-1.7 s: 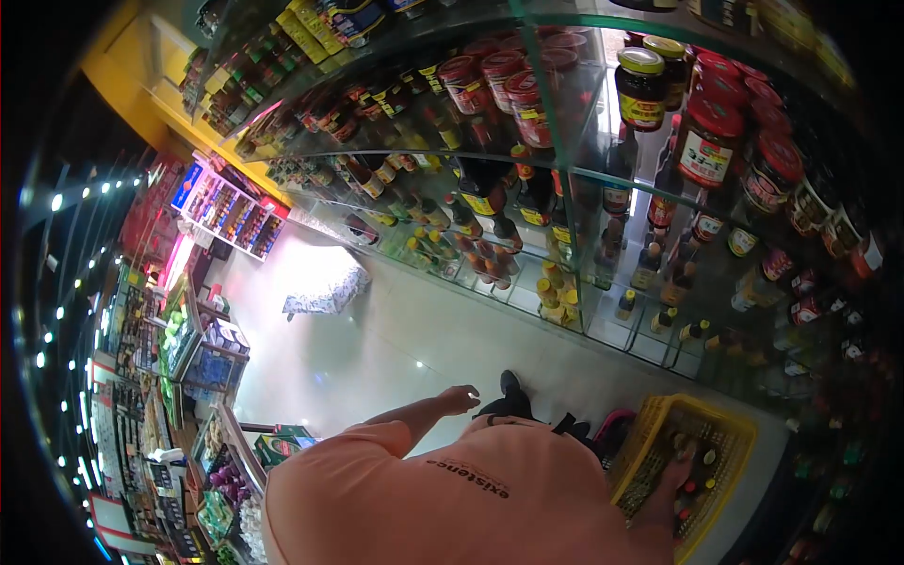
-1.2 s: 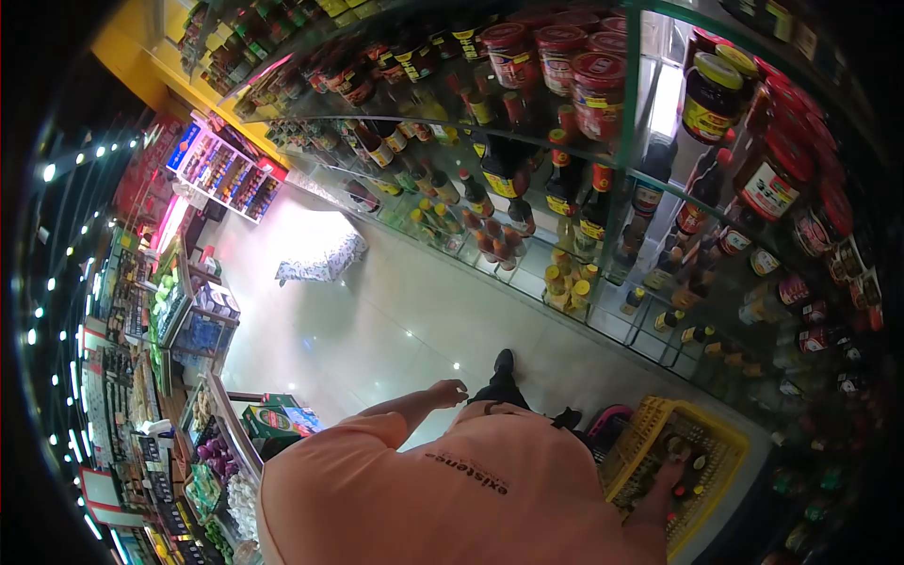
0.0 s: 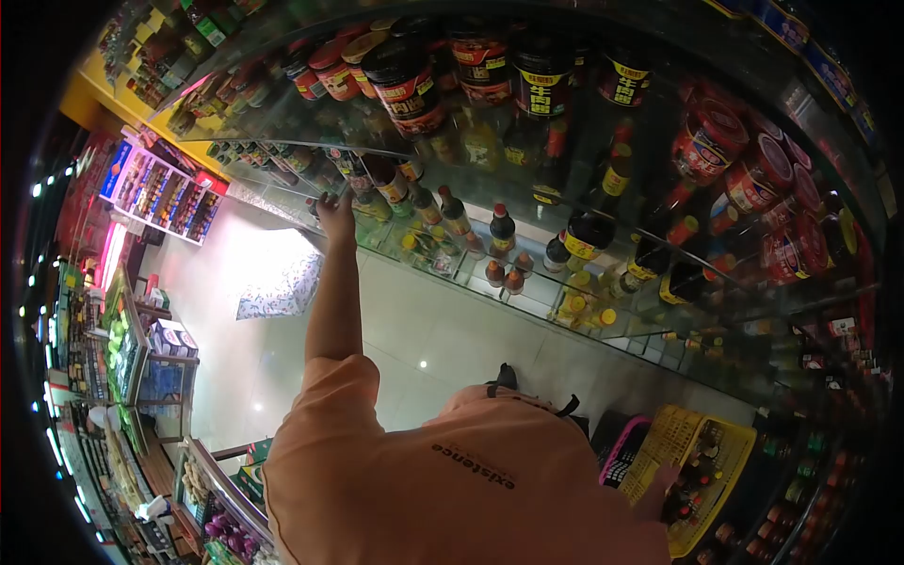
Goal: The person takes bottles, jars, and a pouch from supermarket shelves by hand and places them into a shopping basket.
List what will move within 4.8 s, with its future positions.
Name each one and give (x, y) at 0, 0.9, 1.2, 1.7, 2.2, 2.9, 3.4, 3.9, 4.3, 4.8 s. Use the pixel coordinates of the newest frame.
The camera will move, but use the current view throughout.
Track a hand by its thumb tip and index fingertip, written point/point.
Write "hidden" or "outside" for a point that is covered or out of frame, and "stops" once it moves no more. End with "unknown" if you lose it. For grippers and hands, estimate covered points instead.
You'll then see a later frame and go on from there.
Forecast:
green and black sauce pouch: (347, 168) (345, 164) (343, 218) (592, 364) (715, 446) (707, 487) (717, 517) (683, 485) (655, 477) hidden
left hand: (350, 192)/(328, 195) (367, 176)/(341, 169) (365, 221)/(344, 215) (574, 386)/(579, 358) (682, 449)/(688, 416) (698, 467)/(695, 454) (664, 441)/(661, 432) (540, 443)/(539, 436) (548, 437)/(543, 433) (532, 421)/(526, 417)
right hand: (666, 461)/(675, 462) (651, 484)/(653, 483) (645, 472)/(648, 472) (632, 419)/(643, 402) (739, 441)/(736, 426) (718, 491)/(720, 483) (718, 509)/(717, 507) (690, 481)/(687, 482) (661, 470)/(664, 466) (661, 484)/(667, 481)

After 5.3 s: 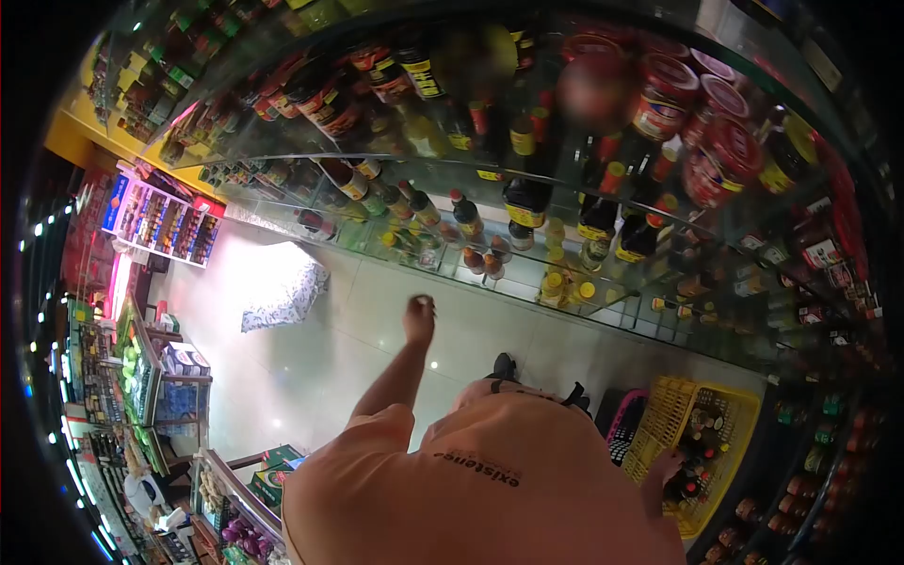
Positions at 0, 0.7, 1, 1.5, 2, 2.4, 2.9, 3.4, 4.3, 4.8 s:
brown sauce bottle with gold cap: (343, 177) (340, 175) (350, 226) (536, 324) (646, 395) (685, 423) (723, 472) (693, 485) hidden hidden
left hand: (429, 300)/(428, 299) (355, 176)/(340, 172) (368, 229)/(354, 220) (532, 352)/(526, 321) (625, 422)/(643, 382) (654, 450)/(675, 415) (689, 440)/(697, 428) (595, 410)/(592, 401) (555, 410)/(547, 406) (517, 406)/(510, 403)
right hand: (671, 451)/(675, 452) (626, 455)/(631, 457) (615, 442)/(617, 445) (586, 359)/(600, 341) (679, 401)/(678, 389) (726, 435)/(729, 416) (741, 486)/(749, 483) (695, 490)/(700, 491) (687, 462)/(690, 461) (673, 469)/(676, 470)

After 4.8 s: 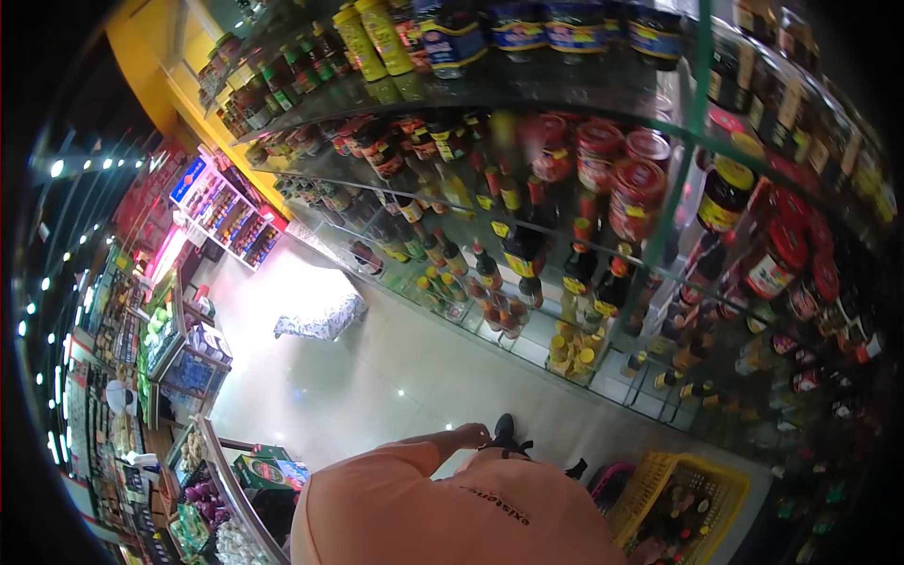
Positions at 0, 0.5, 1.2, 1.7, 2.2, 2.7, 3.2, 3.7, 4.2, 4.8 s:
chili sauce jar with black lid: (380, 148) (380, 148) (375, 147) (349, 183) (510, 344) (603, 456) (656, 525) outside (637, 558) (629, 553)
left hand: (491, 440)/(487, 437) (425, 284)/(424, 279) (375, 168)/(344, 150) (363, 198)/(352, 175) (495, 366)/(506, 327) (608, 436)/(617, 443) (649, 483)/(650, 482) (551, 448)/(547, 446) (494, 447)/(490, 442) (507, 451)/(506, 448)
right hand: (640, 542)/(644, 545) (621, 507)/(626, 511) (587, 498)/(591, 504) (575, 485)/(579, 491) (577, 431)/(584, 423) (620, 472)/(642, 450) (650, 546)/(676, 532) outside (641, 551)/(647, 563) (631, 550)/(633, 554)

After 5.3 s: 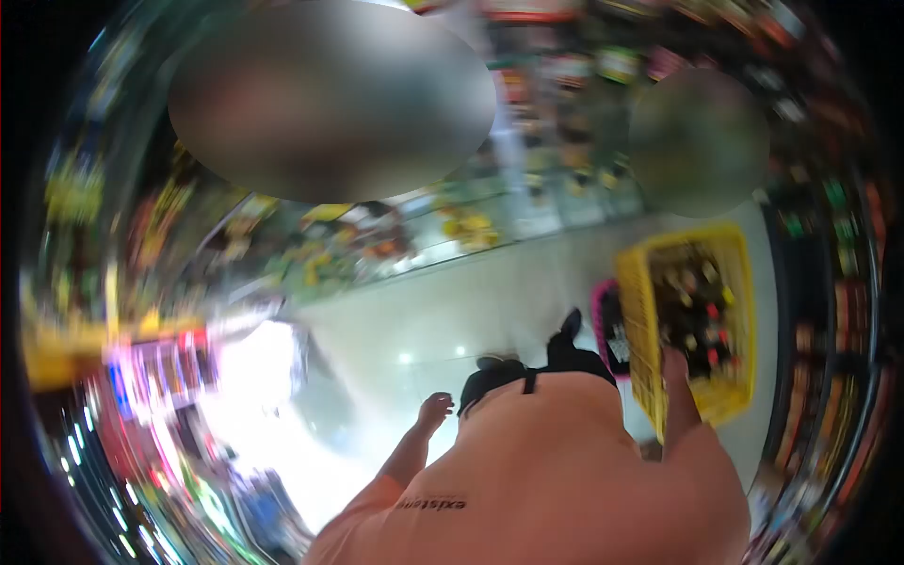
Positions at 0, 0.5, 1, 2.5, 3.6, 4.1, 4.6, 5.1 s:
dark bottle with yellow label: hidden hidden hidden (229, 295) (200, 352) (186, 369) (197, 373) (203, 387)
left hand: (448, 399)/(451, 396) (397, 448)/(402, 446) (403, 471)/(409, 469) (267, 414)/(273, 414) (217, 380)/(220, 377) (189, 371)/(197, 365) (194, 376)/(199, 371) (200, 390)/(204, 384)
right hand: (661, 354)/(662, 355) (562, 321)/(570, 309) (430, 357)/(434, 350) (233, 308)/(232, 295) (198, 349)/(199, 342) (171, 359)/(175, 355) (174, 352)/(176, 349) (161, 305)/(160, 297)

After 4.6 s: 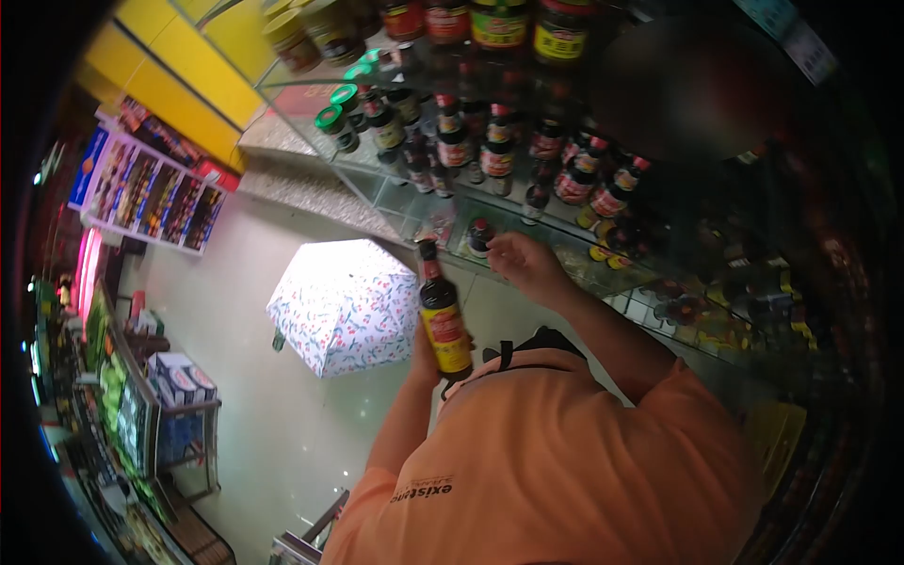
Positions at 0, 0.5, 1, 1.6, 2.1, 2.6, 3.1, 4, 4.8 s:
dark bottle with yellow label: (444, 318) (410, 343) (424, 348) (516, 347) (643, 415) (712, 457) (746, 443) (765, 427) (756, 444)
dark bottle with red cap and red label: (616, 191) (615, 193) (621, 220) (640, 358) (691, 464) (688, 526) (732, 507) (786, 496) (764, 479)
left hand: (415, 314)/(456, 316) (390, 345)/(422, 340) (401, 347)/(432, 345) (497, 335)/(525, 348) (638, 405)/(646, 421) (716, 446)/(710, 463) (753, 431)/(744, 447) (771, 421)/(763, 426) (761, 436)/(752, 442)
right hand: (498, 253)/(496, 247) (639, 172)/(652, 161) (632, 204)/(642, 195) (678, 323)/(675, 312) (722, 456)/(726, 446) (701, 528)/(703, 527) (739, 509)/(740, 509) (788, 496)/(787, 499) (763, 479)/(763, 482)

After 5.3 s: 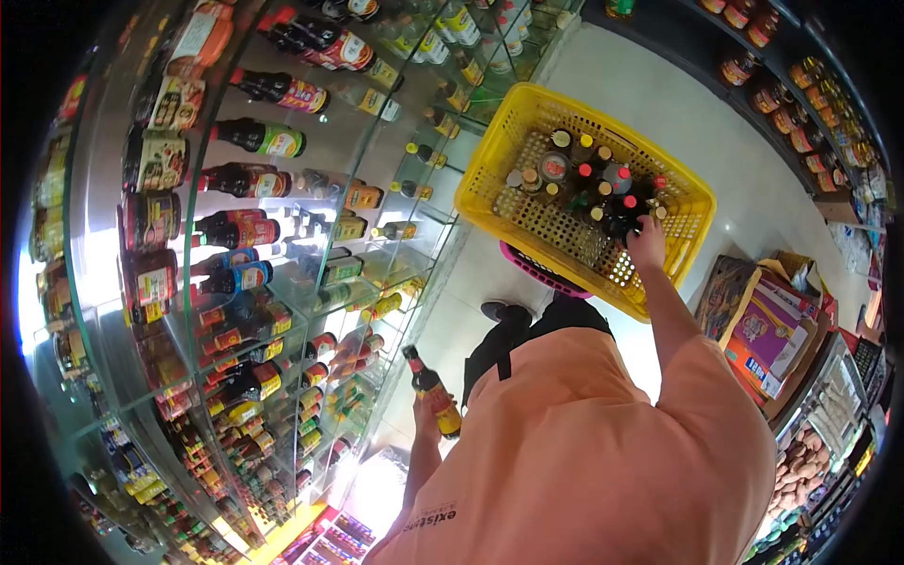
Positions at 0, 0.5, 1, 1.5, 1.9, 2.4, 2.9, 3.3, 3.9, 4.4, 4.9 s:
dark bottle with yellow label: (434, 395) (452, 351) (407, 340) (457, 224) (497, 206) (503, 208) hidden hidden hidden hidden hidden
dark bottle with red cap and red label: (633, 234) (619, 254) (619, 254) hidden hidden hidden hidden hidden hidden hidden hidden
left hand: (425, 393)/(436, 389) (437, 333)/(463, 333) (388, 338)/(401, 328) (406, 405)/(411, 406) (403, 420)/(408, 418) (480, 445)/(478, 442) (465, 445)/(469, 441) (502, 475)/(509, 471) (522, 503)/(527, 498) (481, 517)/(486, 512) (443, 524)/(449, 520)
right hand: (629, 234)/(637, 223) (451, 309)/(443, 285) (431, 324)/(427, 302) (460, 224)/(470, 203) (493, 210)/(500, 199) (505, 211)/(510, 203) (486, 219)/(487, 206) (427, 308)/(422, 298) (421, 418)/(422, 411) (404, 446)/(409, 442) (359, 451)/(361, 448)

